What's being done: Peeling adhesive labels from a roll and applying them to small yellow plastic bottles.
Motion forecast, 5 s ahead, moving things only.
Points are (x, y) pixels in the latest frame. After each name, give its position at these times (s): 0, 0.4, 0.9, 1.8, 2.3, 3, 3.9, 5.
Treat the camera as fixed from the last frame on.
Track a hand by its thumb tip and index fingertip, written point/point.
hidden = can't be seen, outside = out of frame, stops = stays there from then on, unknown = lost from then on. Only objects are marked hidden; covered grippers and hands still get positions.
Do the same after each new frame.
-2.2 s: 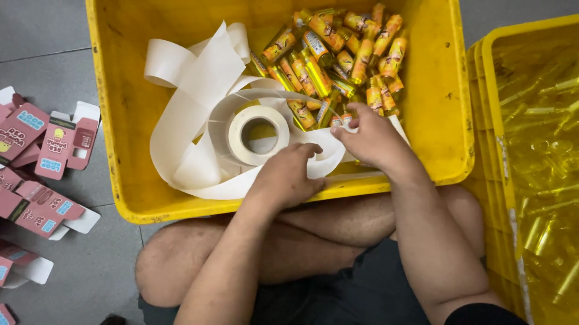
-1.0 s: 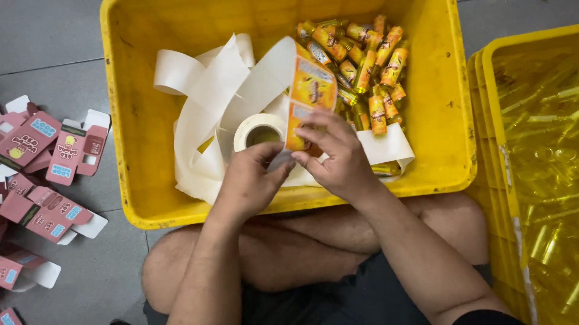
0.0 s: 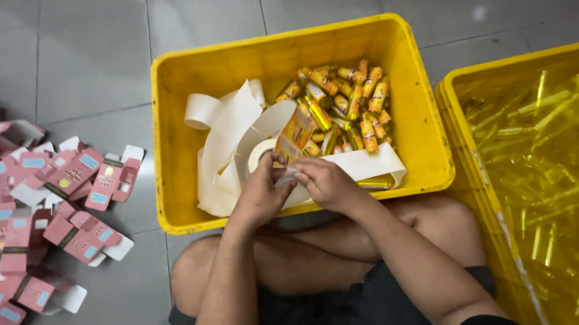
orange Passion label: (289, 150) (316, 157) (378, 166) (538, 228) (574, 218) (495, 184) (328, 166) (330, 173)
small yellow plastic bottle: hidden hidden hidden hidden hidden (287, 147) (270, 156) (302, 161)
orange Passion label: (299, 126) hidden hidden (360, 173) (360, 173) hidden hidden hidden
left hand: (294, 182)/(288, 161) (285, 187)/(283, 162) (329, 209)/(304, 163) (533, 237)/(542, 199) (523, 159)/(533, 153) (293, 173)/(283, 134) (265, 164)/(264, 134) (296, 169)/(295, 138)
right hand: (297, 173)/(289, 165) (320, 150)/(311, 149) (379, 172)/(372, 160) (535, 240)/(527, 237) outside/(576, 228) (494, 196)/(496, 181) (340, 157)/(342, 149) (332, 158)/(336, 159)

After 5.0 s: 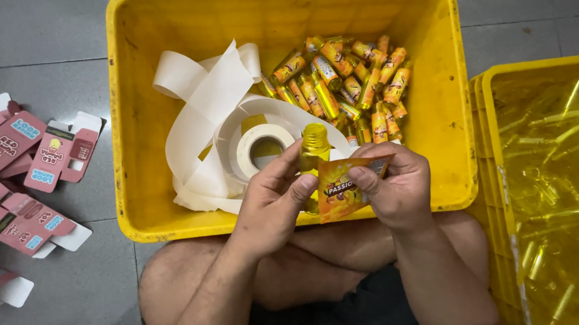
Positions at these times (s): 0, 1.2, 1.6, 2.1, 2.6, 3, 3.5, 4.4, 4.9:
orange Passion label: (348, 187) (351, 192) (351, 192) (351, 191) (349, 184) (348, 186) (335, 189) (349, 195) (345, 207)
small yellow plastic bottle: (315, 168) (318, 173) (318, 175) (323, 180) (321, 173) (321, 176) (309, 177) (336, 185) (337, 199)
left hand: (308, 179)/(307, 138) (313, 187)/(314, 141) (316, 190)/(316, 143) (319, 200)/(328, 155) (341, 225)/(334, 150) (333, 199)/(344, 169) (280, 173)/(320, 157) (335, 225)/(338, 162) (334, 236)/(334, 196)
right hand: (353, 170)/(357, 170) (355, 179)/(361, 175) (354, 178)/(359, 176) (358, 184)/(358, 177) (367, 166)/(357, 164) (366, 164)/(355, 167) (351, 173)/(341, 177) (361, 190)/(374, 133) (364, 202)/(366, 137)

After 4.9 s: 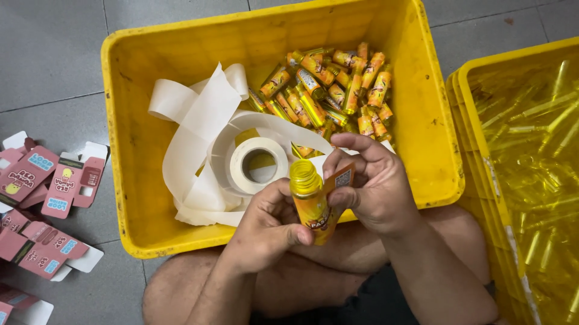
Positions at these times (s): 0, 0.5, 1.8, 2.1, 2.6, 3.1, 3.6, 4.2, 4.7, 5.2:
orange Passion label: (320, 209) (321, 219) (303, 196) (263, 195) (259, 201) (259, 203) (262, 190) (288, 164) (340, 86) (340, 86)
small yellow plastic bottle: (312, 202) (312, 212) (298, 193) (254, 187) (252, 195) (252, 199) (256, 186) (282, 159) (340, 86) (340, 86)
left hand: (308, 239)/(310, 200) (310, 252)/(313, 206) (305, 215)/(308, 176) (245, 177)/(252, 166) (249, 176)/(245, 181) (253, 181)/(248, 188) (254, 169)/(251, 175) (279, 162)/(267, 138) (334, 192)/(315, 161) (309, 180)/(296, 137)
right hand: (337, 203)/(337, 141) (339, 210)/(325, 150) (293, 225)/(303, 180) (290, 241)/(283, 165) (270, 227)/(273, 179) (285, 196)/(284, 202) (280, 213)/(271, 177) (311, 166)/(302, 160) (329, 156)/(346, 137) (322, 156)/(334, 119)

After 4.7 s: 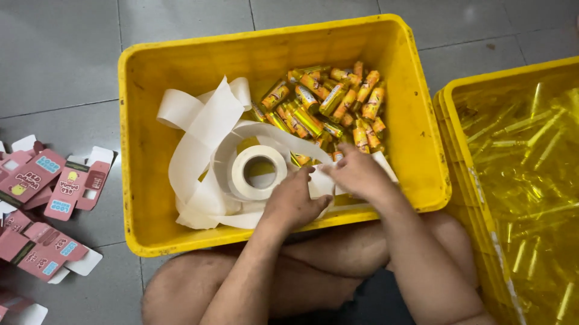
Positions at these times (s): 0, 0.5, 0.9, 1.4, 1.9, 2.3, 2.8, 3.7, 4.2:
orange Passion label: hidden (307, 163) (303, 155) (306, 183) (339, 148) (341, 193) (538, 250) outside (574, 223)
left hand: (329, 199)/(311, 170) (304, 186)/(293, 146) (300, 200)/(287, 155) (279, 202)/(293, 152) (301, 192)/(281, 143) (335, 200)/(315, 156) (533, 260)/(535, 220) (547, 220)/(545, 200) (459, 187)/(451, 161)
right hand: (325, 165)/(341, 148) (318, 165)/(330, 131) (301, 181)/(299, 167) (325, 170)/(318, 175) (344, 152)/(346, 146) (375, 221)/(389, 154) (542, 256)/(536, 256) outside outside

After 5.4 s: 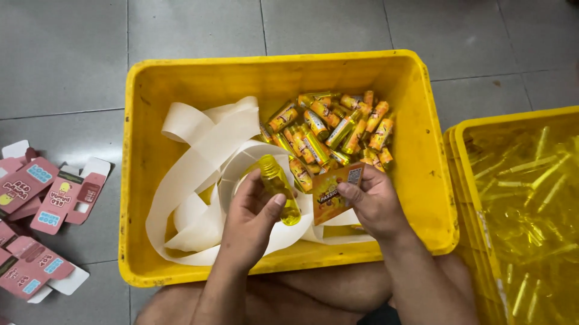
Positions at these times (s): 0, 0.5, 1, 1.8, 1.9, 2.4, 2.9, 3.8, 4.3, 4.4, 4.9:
orange Passion label: (337, 192) (343, 196) (341, 184) (348, 189) (352, 195) (349, 204) (346, 203) stops
small yellow plastic bottle: (280, 190) (281, 180) (285, 173) (295, 176) (297, 178) (304, 187) (311, 193) (313, 193) stops
left hand: (281, 202)/(275, 170) (270, 186)/(270, 161) (283, 181)/(275, 157) (288, 192)/(279, 159) (288, 193)/(279, 159) (293, 201)/(287, 168) (302, 204)/(298, 170) (307, 207)/(304, 169) (303, 210)/(303, 173) (305, 209)/(305, 171) (306, 214)/(310, 177)
right hand: (343, 189)/(342, 182) (350, 187)/(345, 178) (347, 180)/(344, 168) (357, 181)/(361, 172) (359, 188)/(364, 178) (355, 195)/(357, 189) (351, 199)/(356, 194) stops

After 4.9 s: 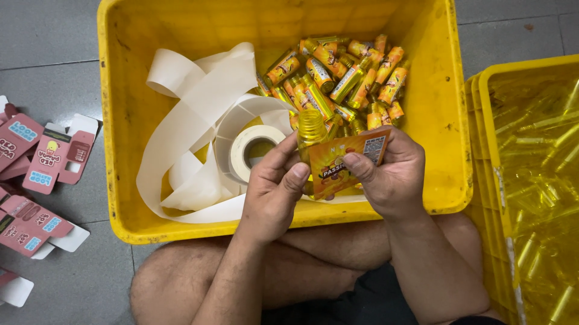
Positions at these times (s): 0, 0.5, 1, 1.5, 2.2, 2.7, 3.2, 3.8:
orange Passion label: (346, 162) (342, 166) (334, 157) (342, 160) (325, 168) (325, 165) (336, 167) (336, 179)
small yellow plastic bottle: (313, 153) (315, 156) (304, 148) (313, 148) (299, 164) (302, 159) (317, 161) (326, 173)
left hand: (303, 171)/(308, 131) (300, 171)/(304, 126) (319, 176)/(304, 124) (330, 197)/(324, 134) (279, 155)/(318, 145) (294, 169)/(317, 152) (320, 184)/(315, 137) (323, 190)/(330, 154)
right hand: (353, 159)/(357, 154) (353, 157)/(353, 155) (351, 147)/(346, 149) (359, 140)/(355, 153) (339, 152)/(338, 161) (343, 149)/(342, 157) (352, 143)/(347, 152) (340, 160)/(338, 166)

